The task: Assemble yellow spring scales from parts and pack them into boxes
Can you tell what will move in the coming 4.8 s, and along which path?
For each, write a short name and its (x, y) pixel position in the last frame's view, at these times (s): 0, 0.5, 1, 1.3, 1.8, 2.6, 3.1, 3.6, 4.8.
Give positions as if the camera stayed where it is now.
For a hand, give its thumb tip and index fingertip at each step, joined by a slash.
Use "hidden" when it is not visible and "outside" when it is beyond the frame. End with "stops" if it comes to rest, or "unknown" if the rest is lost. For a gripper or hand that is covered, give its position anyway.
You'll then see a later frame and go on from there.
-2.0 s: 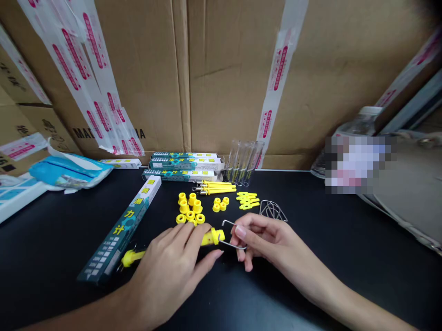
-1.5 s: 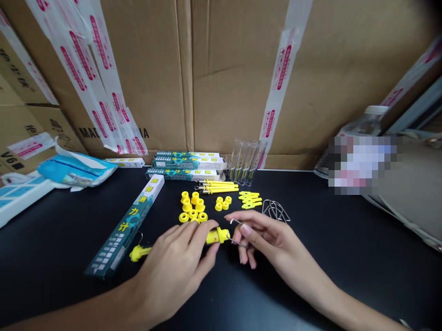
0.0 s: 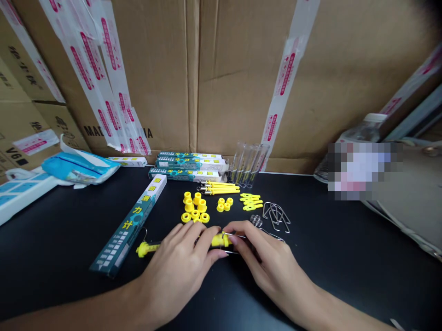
yellow spring scale with clear tube: (184, 245) (184, 245) (186, 246) (188, 246) (188, 246) (185, 248) (182, 247) (182, 251) (184, 268)
U-shaped metal wire handle: (236, 244) (235, 242) (235, 246) (237, 248) (240, 238) (235, 247) (235, 248) (236, 248) (238, 254)
left hand: (222, 248)/(219, 239) (224, 249)/(220, 238) (222, 246)/(221, 225) (227, 251)/(221, 232) (218, 249)/(221, 241) (228, 254)/(222, 238) (222, 247)/(213, 245) (213, 249)/(228, 254) (220, 275)/(225, 268)
right hand: (235, 238)/(224, 237) (233, 242)/(223, 235) (237, 241)/(223, 234) (244, 241)/(222, 233) (239, 231)/(229, 230) (241, 248)/(225, 232) (253, 252)/(231, 232) (250, 252)/(229, 233) (251, 254)/(233, 255)

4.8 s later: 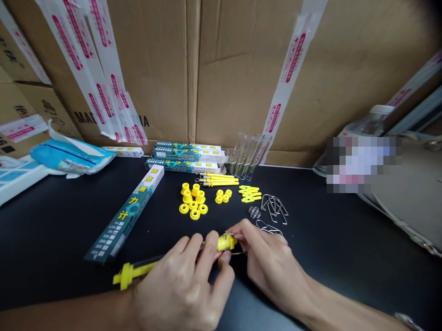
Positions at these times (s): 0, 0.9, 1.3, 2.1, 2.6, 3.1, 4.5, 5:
yellow spring scale with clear tube: (181, 258) (180, 267) (178, 266) (187, 239) (189, 241) (190, 246) (186, 236) (189, 243)
U-shaped metal wire handle: (236, 245) (238, 244) (236, 244) (241, 240) (247, 233) (244, 232) (238, 231) (231, 246)
left hand: (218, 264)/(223, 258) (222, 266)/(225, 258) (222, 264)/(221, 258) (228, 243)/(222, 228) (230, 247)/(218, 230) (230, 249)/(219, 238) (221, 238)/(217, 234) (217, 242)/(220, 233)
right hand: (249, 244)/(231, 246) (247, 239)/(235, 243) (245, 238)/(233, 242) (241, 218)/(222, 220) (235, 257)/(226, 226) (231, 240)/(225, 234) (222, 251)/(218, 221) (226, 251)/(217, 228)

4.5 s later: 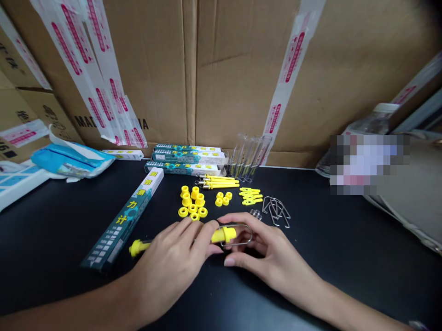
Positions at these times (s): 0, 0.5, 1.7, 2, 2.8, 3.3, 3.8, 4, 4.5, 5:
yellow spring scale with clear tube: (184, 241) (188, 248) (209, 227) (226, 221) (249, 220) (242, 214) (234, 206) (224, 198) (225, 193) (232, 189)
U-shaped metal wire handle: (238, 235) (231, 252) (258, 237) (267, 233) (270, 214) (272, 204) (280, 190) (271, 195) (271, 192) (276, 186)
left hand: (220, 244)/(216, 239) (215, 248)/(219, 238) (216, 235)/(210, 218) (215, 231)/(209, 221) (232, 267)/(230, 263) (222, 249)/(223, 242) (196, 221)/(208, 212) (185, 202)/(189, 200) (175, 193)/(177, 195) (164, 187)/(170, 190)
right hand: (222, 257)/(217, 225) (226, 257)/(217, 233) (252, 230)/(239, 229) (257, 223)/(249, 215) (280, 191)/(257, 188) (279, 183)/(265, 177) (277, 183)/(267, 177) (274, 186)/(264, 191) (272, 185)/(275, 196) (276, 183)/(279, 189)

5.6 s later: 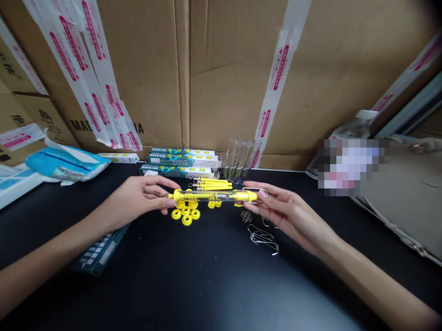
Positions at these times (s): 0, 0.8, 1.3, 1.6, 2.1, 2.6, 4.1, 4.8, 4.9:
yellow spring scale with clear tube: (215, 196) (210, 234) (210, 238) (208, 238) (209, 235) (219, 218) (251, 212) (264, 193) (266, 192)
U-shaped metal wire handle: (257, 193) (253, 234) (254, 237) (255, 236) (257, 234) (256, 221) (277, 194) (290, 186) (289, 186)
left hand: (180, 202)/(179, 189) (173, 242)/(174, 231) (169, 247)/(171, 237) (167, 248)/(170, 234) (174, 250)/(176, 232) (185, 236)/(181, 234) (246, 231)/(228, 229) (186, 163)/(190, 153) (181, 155)/(188, 149)
right hand: (256, 191)/(246, 183) (244, 251)/(237, 236) (244, 254)/(236, 234) (242, 251)/(237, 227) (241, 260)/(236, 231) (248, 208)/(247, 214) (257, 191)/(247, 192) (275, 179)/(259, 173) (274, 180)/(260, 175)

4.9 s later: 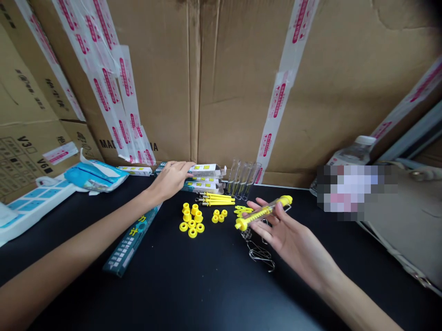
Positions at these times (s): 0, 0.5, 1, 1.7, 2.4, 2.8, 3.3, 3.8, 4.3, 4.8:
yellow spring scale with clear tube: (264, 212) (280, 207) (279, 204) (271, 207) (276, 208) (271, 214) (282, 211) (277, 211) (271, 214) (272, 213)
U-shaped metal wire handle: (285, 209) hidden hidden (295, 200) (297, 203) (298, 205) (312, 207) (306, 211) (298, 211) (298, 209)
long teal and white box: (188, 167) (175, 258) (186, 281) (171, 275) (173, 271) (174, 274) (175, 273) (176, 275) (173, 269) (174, 270)
left hand: (190, 173)/(197, 166) (207, 236)/(205, 207) (210, 309)/(239, 245) (190, 275)/(230, 237) (190, 265)/(228, 231) (188, 267)/(228, 234) (187, 267)/(227, 235) (188, 268)/(227, 235) (188, 261)/(226, 227) (189, 265)/(225, 229)
right hand: (271, 203)/(259, 196) (284, 194)/(276, 197) (291, 193)/(277, 188) (287, 194)/(272, 194) (292, 195)/(276, 194) (288, 200)/(271, 200) (299, 200)/(283, 200) (294, 199)/(279, 201) (282, 206)/(270, 208) (285, 205)/(272, 206)

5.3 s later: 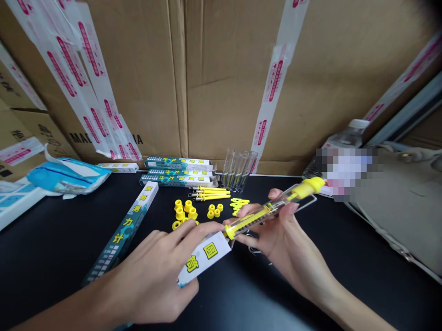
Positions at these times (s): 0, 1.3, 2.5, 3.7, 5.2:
yellow spring scale with clear tube: (274, 209) (226, 236) (225, 237) hidden hidden
U-shaped metal wire handle: (303, 200) (264, 216) hidden hidden hidden
right hand: (291, 197)/(272, 202) (231, 238)/(233, 223) (227, 241)/(225, 224) (226, 239)/(222, 226) (222, 241)/(214, 241)

